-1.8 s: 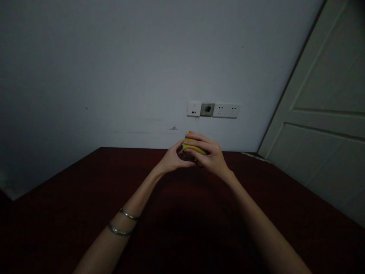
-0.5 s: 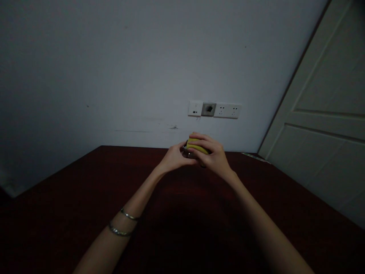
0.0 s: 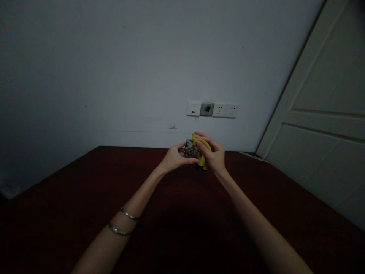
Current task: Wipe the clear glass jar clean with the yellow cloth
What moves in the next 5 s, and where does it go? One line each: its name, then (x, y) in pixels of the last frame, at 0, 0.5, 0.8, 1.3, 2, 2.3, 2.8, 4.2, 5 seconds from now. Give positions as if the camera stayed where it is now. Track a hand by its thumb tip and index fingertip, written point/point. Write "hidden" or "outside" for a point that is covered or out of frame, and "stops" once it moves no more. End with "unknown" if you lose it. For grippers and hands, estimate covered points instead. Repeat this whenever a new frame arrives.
clear glass jar: (191, 150) (190, 150) (191, 150) (190, 150) (186, 149) (187, 148) (188, 148) (192, 159) (185, 151)
yellow cloth: (202, 150) (200, 150) (202, 150) (201, 150) (211, 160) (203, 172) (201, 172) (205, 159) (194, 147)
left hand: (199, 162)/(195, 146) (197, 162)/(194, 147) (197, 163)/(194, 146) (196, 164)/(193, 146) (191, 156)/(189, 147) (192, 155)/(191, 149) (193, 155)/(193, 150) (195, 174)/(194, 150) (195, 165)/(190, 142)
right hand: (197, 143)/(195, 140) (195, 143)/(194, 142) (198, 141)/(196, 140) (199, 142)/(197, 141) (204, 142)/(203, 133) (191, 162)/(190, 140) (188, 161)/(189, 141) (197, 146)/(202, 133) (191, 154)/(188, 145)

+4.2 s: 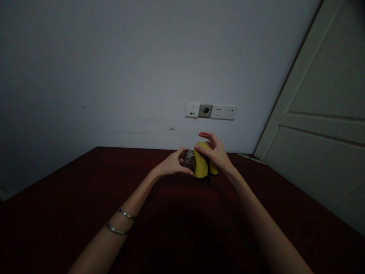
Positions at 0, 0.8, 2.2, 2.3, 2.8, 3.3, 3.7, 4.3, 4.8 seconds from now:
clear glass jar: (190, 160) (183, 153) (185, 151) (182, 150) (183, 152) (187, 153) (190, 152) (186, 148) (187, 152)
yellow cloth: (203, 161) (192, 149) (197, 149) (194, 148) (193, 149) (195, 149) (200, 150) stops
left hand: (192, 175)/(192, 152) (193, 166)/(188, 143) (195, 162)/(189, 141) (194, 161)/(188, 141) (195, 163)/(191, 145) (198, 163)/(192, 145) (197, 162)/(192, 144) (195, 154)/(190, 144) (195, 164)/(192, 144)
right hand: (195, 148)/(200, 134) (189, 155)/(186, 146) (192, 145)/(192, 135) (189, 150)/(188, 139) (186, 156)/(182, 147) (190, 153)/(187, 143) (195, 146)/(193, 138) (193, 145)/(194, 141) (193, 146)/(194, 144)

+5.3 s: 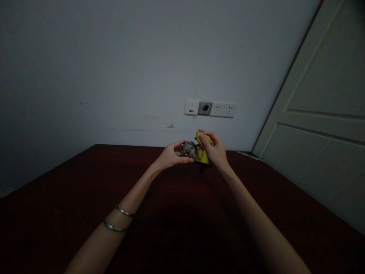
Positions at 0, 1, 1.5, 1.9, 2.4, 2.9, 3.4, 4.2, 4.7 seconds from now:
yellow cloth: (204, 149) (206, 166) (210, 167) (210, 167) (201, 149) (196, 148) (193, 149) (198, 151) (199, 149)
left hand: (193, 161)/(191, 143) (189, 154)/(190, 147) (189, 170)/(184, 136) (191, 167)/(185, 142) (198, 171)/(191, 142) (195, 165)/(189, 139) (193, 164)/(190, 139) (196, 166)/(190, 140) (197, 165)/(194, 140)
right hand: (200, 136)/(200, 136) (187, 166)/(187, 143) (190, 157)/(188, 152) (192, 153)/(194, 146) (191, 142)/(197, 137) (189, 144)/(185, 140) (186, 148)/(182, 143) (193, 140)/(189, 137) (197, 138)/(194, 133)

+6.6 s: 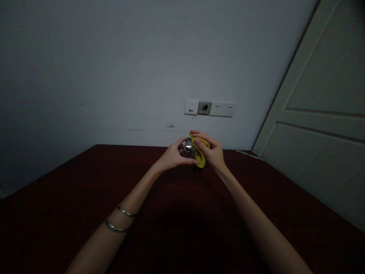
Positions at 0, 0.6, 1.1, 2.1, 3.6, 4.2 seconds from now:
yellow cloth: (201, 150) (200, 150) (202, 148) (198, 149) (204, 166) (207, 165)
left hand: (198, 163)/(194, 139) (196, 163)/(195, 138) (198, 157)/(194, 136) (200, 156)/(192, 143) (195, 152)/(193, 149) (189, 170)/(184, 135)
right hand: (195, 141)/(193, 137) (193, 144)/(191, 139) (197, 138)/(194, 134) (190, 150)/(187, 143) (185, 165)/(186, 137) (189, 156)/(185, 148)

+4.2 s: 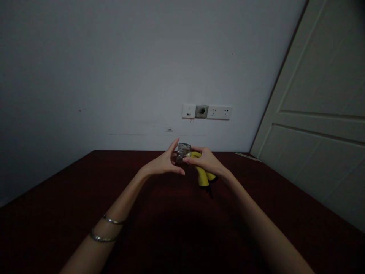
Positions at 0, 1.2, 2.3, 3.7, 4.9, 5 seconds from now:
yellow cloth: (202, 169) (198, 157) (193, 154) (183, 152) (190, 154) (192, 152)
left hand: (185, 174)/(180, 139) (195, 173)/(192, 147) (190, 166)/(185, 139) (190, 165)/(188, 146) stops
right hand: (184, 160)/(181, 152) (189, 146)/(197, 144) (186, 146)/(183, 141) (180, 155)/(177, 149) (184, 151)/(181, 145) (187, 147)/(183, 141)

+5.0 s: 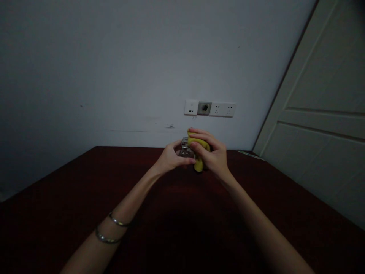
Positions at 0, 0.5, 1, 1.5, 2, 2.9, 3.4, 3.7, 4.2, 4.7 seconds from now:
clear glass jar: (185, 149) (187, 148) (185, 148) (185, 148) (188, 149) (182, 149) (190, 156) (188, 154) (184, 151) (183, 152)
yellow cloth: (198, 150) (200, 150) (214, 153) (203, 165) (207, 167) (213, 158) (198, 152) (199, 151) (192, 147) (192, 149)
left hand: (197, 162)/(194, 143) (197, 161)/(194, 146) (191, 152)/(189, 148) (193, 151)/(190, 150) (187, 171)/(181, 133) (191, 166)/(183, 139) (200, 175)/(193, 145) (200, 170)/(192, 142) (196, 165)/(189, 138) (194, 165)/(191, 143)
right hand: (192, 144)/(188, 138) (197, 138)/(195, 137) (209, 136)/(207, 129) (185, 167)/(186, 135) (187, 163)/(187, 140) (197, 143)/(202, 129) (197, 142)/(197, 134) (195, 144)/(196, 141) (189, 151)/(185, 141) (189, 154)/(184, 146)

